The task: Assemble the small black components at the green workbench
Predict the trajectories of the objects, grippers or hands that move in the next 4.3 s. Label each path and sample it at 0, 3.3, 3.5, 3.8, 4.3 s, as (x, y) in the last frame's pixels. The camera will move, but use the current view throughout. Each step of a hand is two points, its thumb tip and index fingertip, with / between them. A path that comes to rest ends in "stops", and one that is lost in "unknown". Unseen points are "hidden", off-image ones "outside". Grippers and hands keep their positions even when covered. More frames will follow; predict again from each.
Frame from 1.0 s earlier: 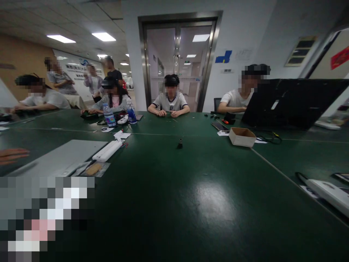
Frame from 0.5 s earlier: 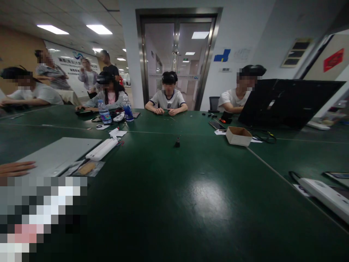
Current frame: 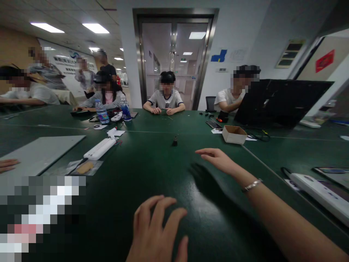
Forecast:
left hand: (181, 228)/(188, 206) (160, 215)/(176, 204) (185, 159)/(184, 154) (176, 149)/(181, 143) (175, 145)/(175, 147)
right hand: (201, 156)/(194, 153) (179, 147)/(178, 142) (177, 148)/(178, 145) stops

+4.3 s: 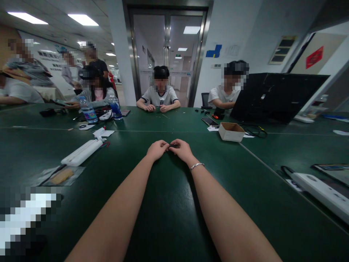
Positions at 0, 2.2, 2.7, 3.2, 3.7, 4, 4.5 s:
small black cylindrical component with metal tip: (171, 146) (164, 144) (164, 143) (174, 145) (166, 140) (168, 141) (171, 140)
left hand: (168, 145)/(168, 148) (170, 145)/(168, 147) (168, 146)/(168, 142) (176, 148)/(178, 145) (169, 140)/(169, 138) (167, 139)/(166, 137) (167, 140)/(165, 138)

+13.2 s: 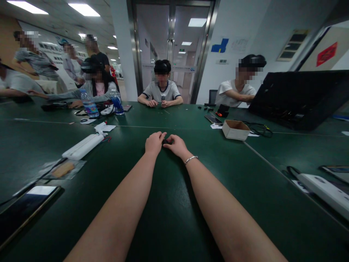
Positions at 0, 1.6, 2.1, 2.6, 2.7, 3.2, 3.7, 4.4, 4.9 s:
small black cylindrical component with metal tip: (166, 141) (219, 171) (178, 138) (177, 137) (178, 137) (175, 135) (175, 136) stops
right hand: (164, 146)/(167, 143) (216, 173)/(212, 171) (175, 138)/(176, 137) (175, 140)/(174, 138) (176, 141)/(174, 137) (174, 140)/(173, 137) (173, 140)/(173, 136) (175, 138)/(175, 134) (174, 138)/(175, 133)

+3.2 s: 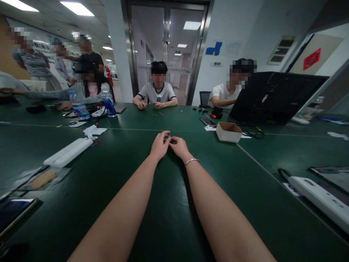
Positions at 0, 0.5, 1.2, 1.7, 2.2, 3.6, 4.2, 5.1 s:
small black cylindrical component with metal tip: (168, 138) (168, 139) (166, 140) (165, 140) (164, 141) (162, 142) (166, 140) (165, 141)
left hand: (169, 139)/(171, 134) (165, 139)/(167, 137) (164, 140)/(163, 139) (163, 135)/(161, 139) (160, 135)/(160, 142) (157, 135)/(159, 147) (162, 135)/(160, 139) (160, 137)/(161, 135)
right hand: (168, 143)/(167, 140) (166, 143)/(166, 139) (168, 141)/(168, 137) (167, 142)/(168, 136) (167, 143)/(167, 137) (164, 145)/(163, 138) (166, 136)/(167, 141) (165, 137)/(167, 141)

